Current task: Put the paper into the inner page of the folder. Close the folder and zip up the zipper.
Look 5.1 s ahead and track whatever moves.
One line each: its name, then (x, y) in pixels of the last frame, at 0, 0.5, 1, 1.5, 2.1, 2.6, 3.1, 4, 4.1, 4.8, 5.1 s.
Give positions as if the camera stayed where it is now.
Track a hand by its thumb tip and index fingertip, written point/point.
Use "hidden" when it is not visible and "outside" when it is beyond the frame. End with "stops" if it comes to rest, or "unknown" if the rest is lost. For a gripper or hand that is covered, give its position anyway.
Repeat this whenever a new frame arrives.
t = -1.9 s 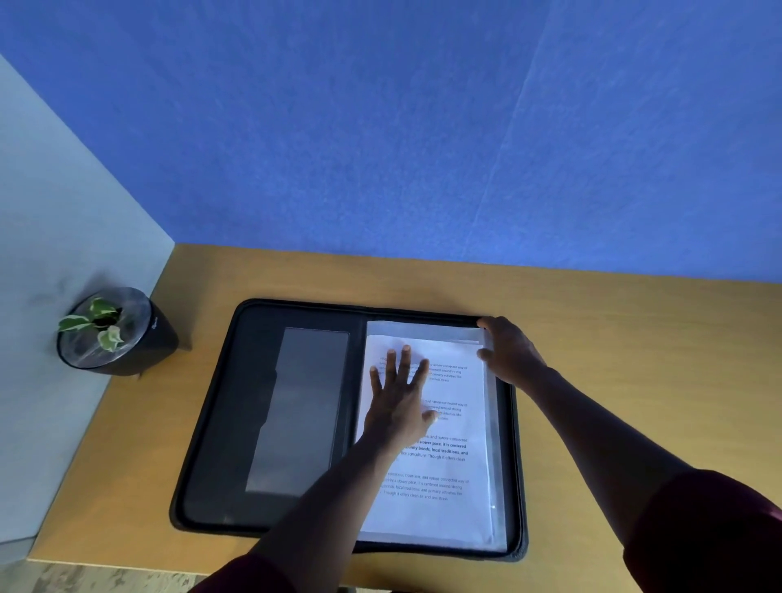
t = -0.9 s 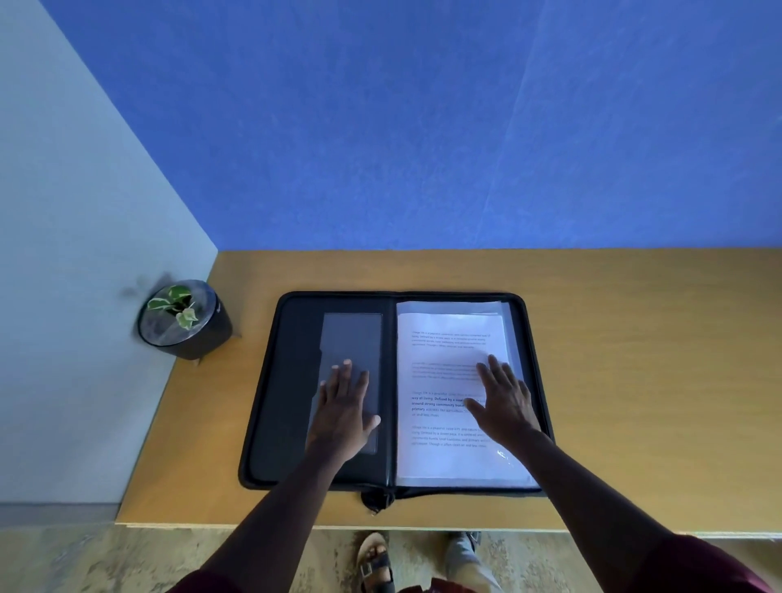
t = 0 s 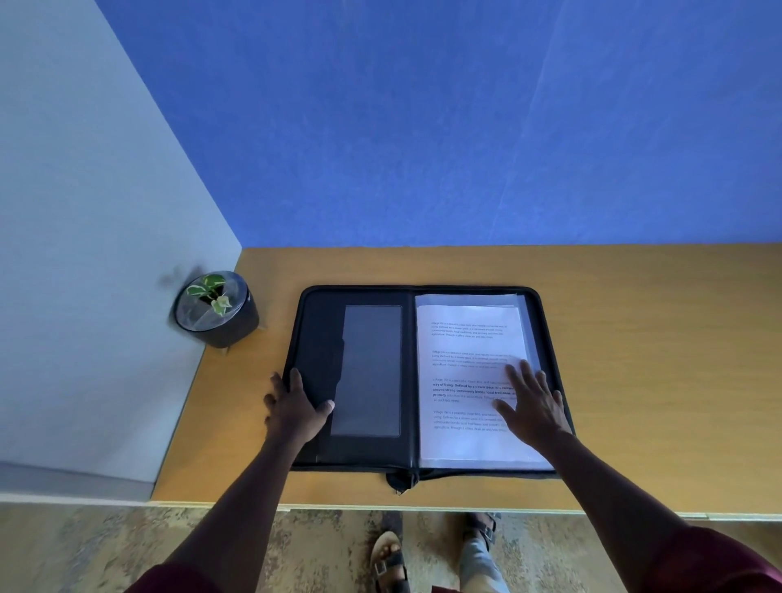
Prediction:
maroon and black zip folder: (415, 377) (415, 377) (418, 378) (453, 379) (496, 368) (503, 362) (496, 368) stops
left hand: (330, 402)/(291, 369) (321, 388)/(278, 358) (329, 339)/(293, 315) (392, 307)/(379, 267) (538, 335)/(504, 321) (579, 368)/(516, 325) (580, 389)/(520, 342) (558, 409)/(520, 354) (546, 414)/(517, 360) (461, 467)/(447, 413) (425, 486)/(418, 437)
right hand: (495, 400)/(509, 364) (495, 400)/(508, 363) (495, 401)/(507, 364) (507, 401)/(516, 362) (542, 392)/(549, 355) (586, 396)/(602, 363) (590, 400)/(608, 367) (565, 395)/(590, 378) (561, 399)/(584, 381) (487, 463)/(499, 424) (452, 483)/(455, 470)

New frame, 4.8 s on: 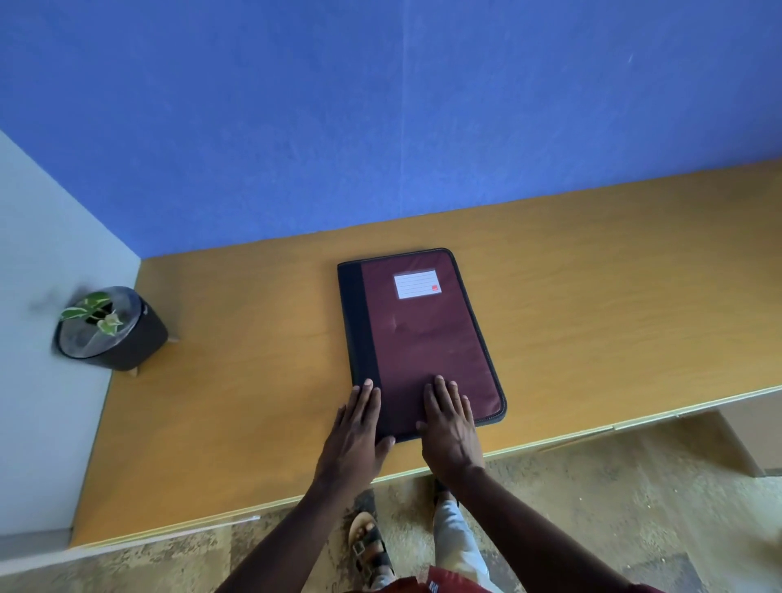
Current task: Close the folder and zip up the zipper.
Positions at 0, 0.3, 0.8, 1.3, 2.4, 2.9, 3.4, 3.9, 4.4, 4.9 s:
left hand: (393, 435)/(374, 387) (362, 461)/(351, 416) (332, 468)/(348, 435) (350, 465)/(357, 456) (351, 462)/(355, 458) (345, 456)/(348, 454) (343, 455)/(341, 459) (342, 449)/(341, 452) (345, 445)/(342, 446) (366, 415)/(354, 412)
right hand: (419, 425)/(427, 387) (387, 451)/(388, 439) (356, 461)/(362, 451) (347, 470)/(359, 452) (353, 455)/(358, 451) (378, 458)/(365, 448) (423, 445)/(412, 437) (484, 435)/(477, 430) (519, 412)/(513, 407) (514, 392)/(514, 399)

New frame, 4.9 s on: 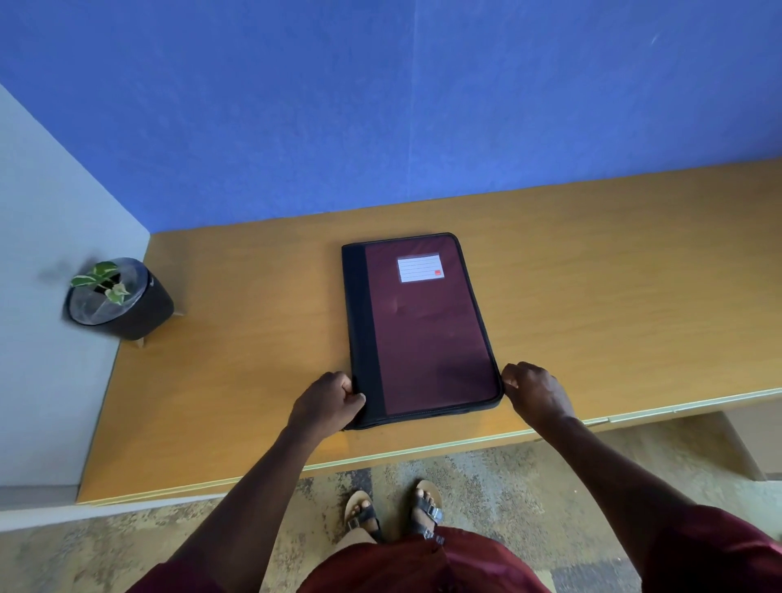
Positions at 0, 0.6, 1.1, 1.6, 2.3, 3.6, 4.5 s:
left hand: (362, 395)/(350, 392) (382, 372)/(345, 334) (377, 334)/(342, 302) (370, 301)/(339, 275) (377, 271)/(335, 246) stops
right hand: (510, 380)/(509, 387) (504, 362)/(508, 369) (493, 327)/(496, 333) (486, 296)/(486, 301) (475, 265)/(475, 267) (447, 230)/(442, 231) (366, 233)/(367, 233)

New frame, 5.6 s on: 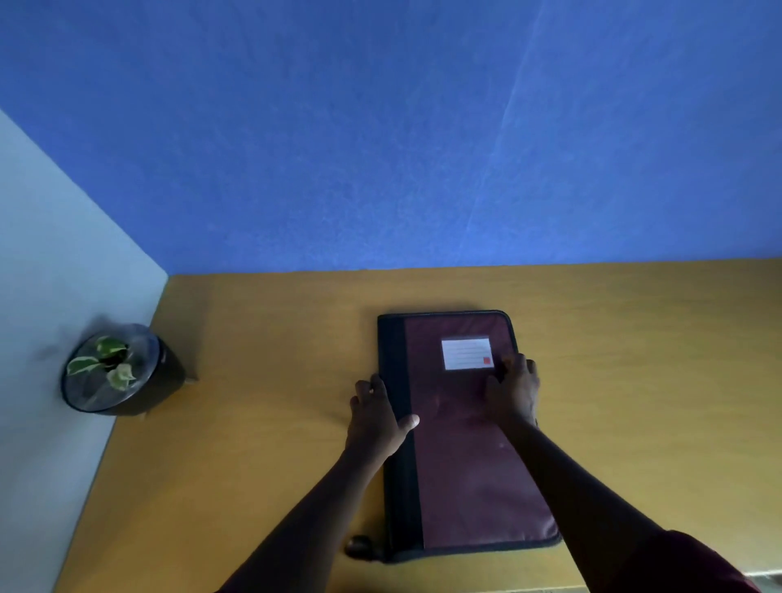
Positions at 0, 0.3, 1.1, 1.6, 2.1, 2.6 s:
maroon and black zip folder: (462, 428) (463, 430) (445, 419) (400, 370) (397, 363) (395, 357)
left hand: (416, 413)/(372, 371) (423, 455)/(375, 409) (400, 452)/(367, 409) (357, 399)/(328, 360) (354, 386)/(326, 339) (381, 394)/(360, 348)
right hand: (495, 383)/(502, 365) (511, 424)/(534, 411) (499, 416)/(501, 412) (450, 371)/(454, 370) (440, 368)/(458, 346) (422, 382)/(444, 346)

